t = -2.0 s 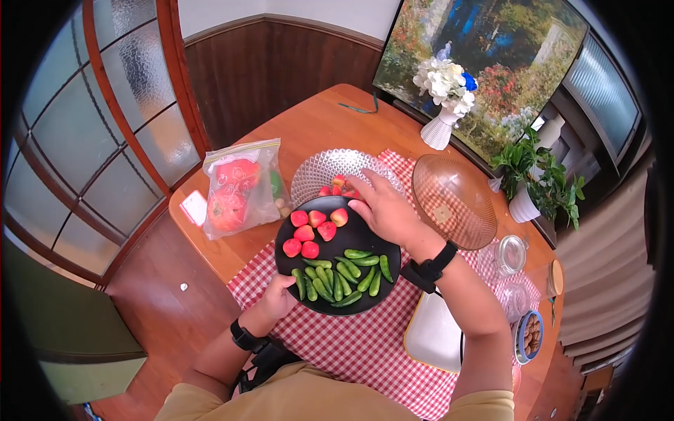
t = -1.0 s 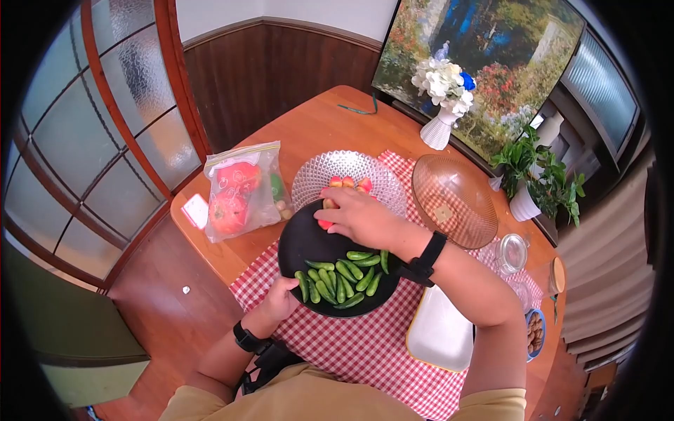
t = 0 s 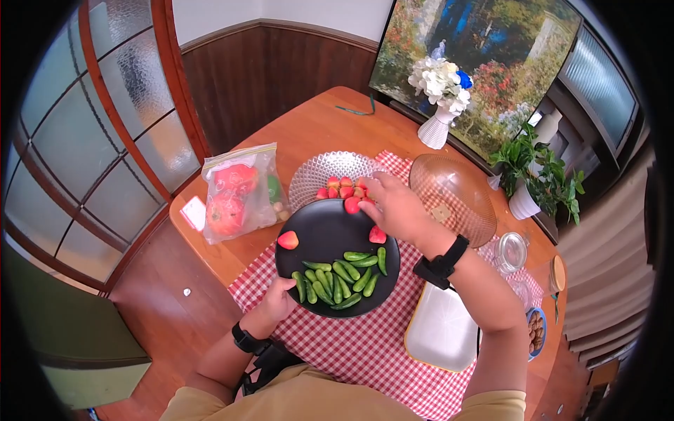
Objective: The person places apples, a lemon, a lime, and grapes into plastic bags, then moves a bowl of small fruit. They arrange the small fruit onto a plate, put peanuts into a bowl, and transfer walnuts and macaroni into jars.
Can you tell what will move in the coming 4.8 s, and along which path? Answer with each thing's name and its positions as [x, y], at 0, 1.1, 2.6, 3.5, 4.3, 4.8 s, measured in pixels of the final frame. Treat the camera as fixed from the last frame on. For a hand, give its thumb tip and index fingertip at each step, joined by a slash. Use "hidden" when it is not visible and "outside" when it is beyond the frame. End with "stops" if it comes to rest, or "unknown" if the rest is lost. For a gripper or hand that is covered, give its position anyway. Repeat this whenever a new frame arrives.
black round plate: [338, 258] [338, 257] [292, 298] [281, 291] [301, 270] [323, 258]
clear textured glass bowl: [344, 191] [344, 191] [344, 191] [355, 188] [368, 173] [370, 174]
bunch of small red fruit: [353, 197] [349, 193] [370, 175] stops
left hand: [289, 279]/[312, 264] [290, 278]/[313, 263] [238, 323]/[253, 296] [229, 320]/[247, 293] [256, 301]/[274, 276] [281, 284]/[300, 270]
right hand: [362, 209]/[364, 182] [365, 226]/[360, 196] [355, 213]/[355, 211] [366, 218]/[354, 217] [383, 197]/[373, 199] [370, 241]/[365, 248]

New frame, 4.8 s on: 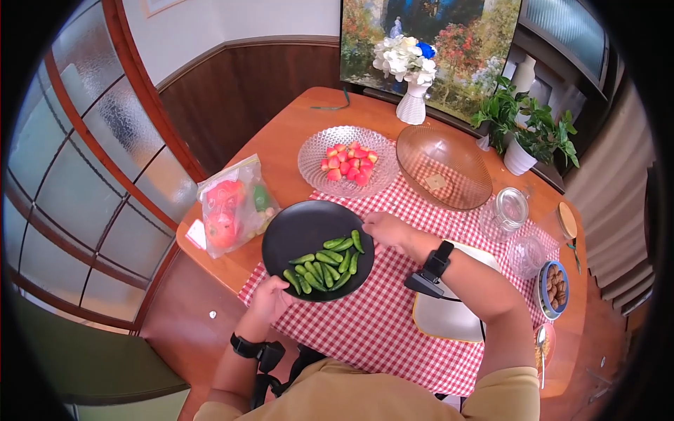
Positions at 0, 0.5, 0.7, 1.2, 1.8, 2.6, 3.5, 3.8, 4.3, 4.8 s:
pile of small green cucumbers: [324, 264] [324, 264] [324, 264] [322, 246] stops
zip bag of red apples: [224, 209] [224, 209] [224, 209] [224, 209] [224, 209] [224, 209] [225, 209] [230, 207] [251, 168] [277, 157]
zip bag with lemon, lime and grapes: [261, 201] [261, 201] [261, 201] [261, 201] [261, 201] [261, 201] [261, 201] [268, 201] [257, 146] [266, 133]
left hand: [283, 281]/[299, 265] [275, 272]/[280, 271] [293, 280]/[275, 264] [317, 277]/[293, 248] [331, 279]/[305, 236] [235, 244]/[227, 235] [204, 180]/[210, 183] [211, 176]/[220, 180] [216, 124]/[223, 125] [263, 146]/[258, 155]
right hand: [361, 225]/[359, 234] [374, 235]/[380, 233] [362, 251]/[374, 232] [344, 250]/[347, 222] [341, 227]/[335, 210] [399, 255]/[398, 243] [389, 313]/[387, 294] [388, 318]/[384, 300] stops

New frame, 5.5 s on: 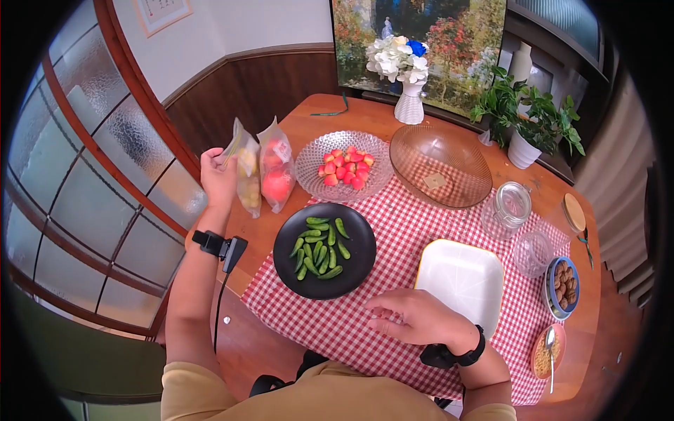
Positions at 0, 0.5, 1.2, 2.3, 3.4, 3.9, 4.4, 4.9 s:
zip bag with lemon, lime and grapes: [245, 168] [253, 186] [253, 184] [246, 191] [244, 189] [251, 193] stops
left hand: [235, 156]/[225, 150] [253, 160]/[244, 155] [244, 147]/[255, 138] [229, 157]/[239, 148] [240, 132]/[241, 129] [251, 115]/[250, 132] [252, 139]/[250, 134] [252, 161]/[246, 164]

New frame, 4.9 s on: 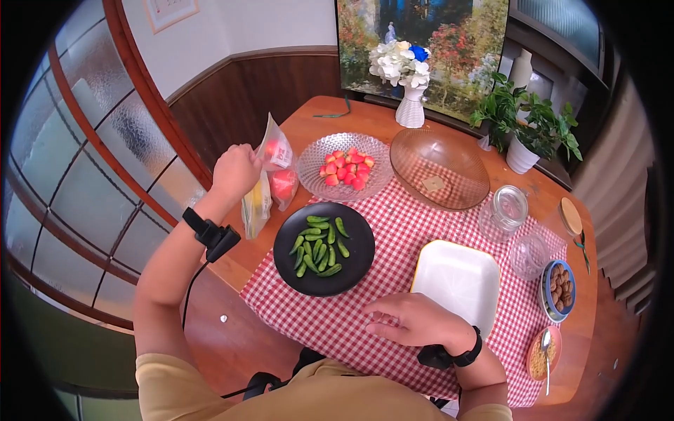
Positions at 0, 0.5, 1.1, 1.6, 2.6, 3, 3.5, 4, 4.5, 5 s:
zip bag of red apples: [278, 164] [279, 176] [265, 163] [263, 175] [263, 181] [270, 183] [270, 187] [272, 186] [262, 182] [263, 185]
zip bag with lemon, lime and grapes: [256, 200] [250, 185] [237, 182] [234, 188] [286, 170] [279, 157] [278, 157] [283, 156] [287, 168] [285, 167]
left hand: [255, 159]/[249, 161] [253, 209]/[245, 212] [225, 142]/[230, 128] [224, 163]/[230, 152] [252, 139]/[257, 137] [251, 155]/[265, 133] [257, 154]/[282, 126] [267, 157]/[280, 151] [249, 158]/[253, 149] [244, 150]/[252, 145]

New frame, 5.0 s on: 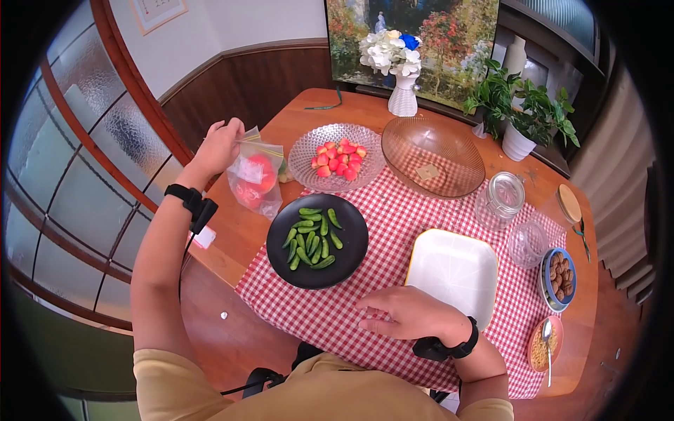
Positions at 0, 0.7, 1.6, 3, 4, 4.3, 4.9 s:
zip bag of red apples: [255, 179] [235, 166] [237, 204] stops
white square dish with yellow rim: [451, 279] [451, 279] [451, 279] [453, 285] [418, 246] stops
left hand: [234, 144]/[242, 139] [261, 178]/[264, 173] [272, 195]/[267, 178] [412, 290]/[407, 292] [375, 278]/[378, 279] [419, 314]/[408, 321] [460, 325]/[459, 332]
right hand: [363, 327]/[361, 308] [363, 325]/[360, 309] [360, 326]/[359, 312] [482, 309]/[474, 309] [453, 268]/[445, 271] stops

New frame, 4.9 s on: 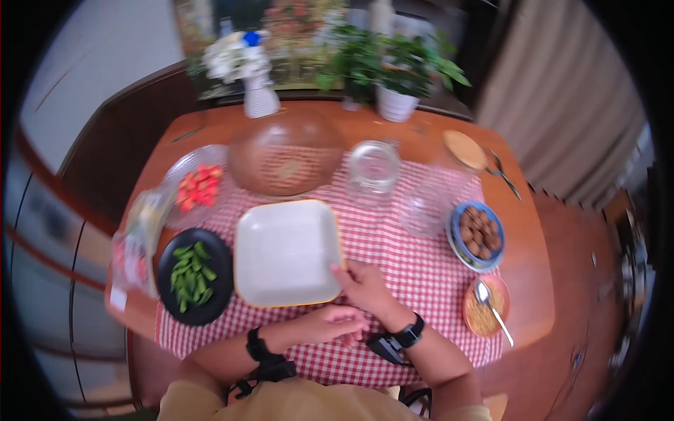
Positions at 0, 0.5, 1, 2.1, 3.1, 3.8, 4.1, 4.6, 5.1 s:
zip bag of red apples: [132, 263] [132, 263] [132, 263] [132, 263] [91, 226] [294, 127] [312, 141] [309, 143] [306, 145]
zip bag with lemon, lime and grapes: [148, 215] [148, 215] [148, 215] [148, 215] [105, 179] [227, 142] [248, 133] [267, 127] [261, 128]
left hand: [361, 324]/[365, 330] [352, 319]/[360, 326] [350, 314]/[360, 323] [355, 328]/[361, 336] [78, 176]/[79, 182] [234, 77]/[245, 76] [270, 94]/[273, 93] [279, 109]/[282, 112] [321, 298]/[330, 274]
right hand: [334, 266]/[333, 272] [337, 268]/[335, 272] [404, 260]/[399, 266] [424, 337]/[426, 313] [417, 310]/[415, 316] stops

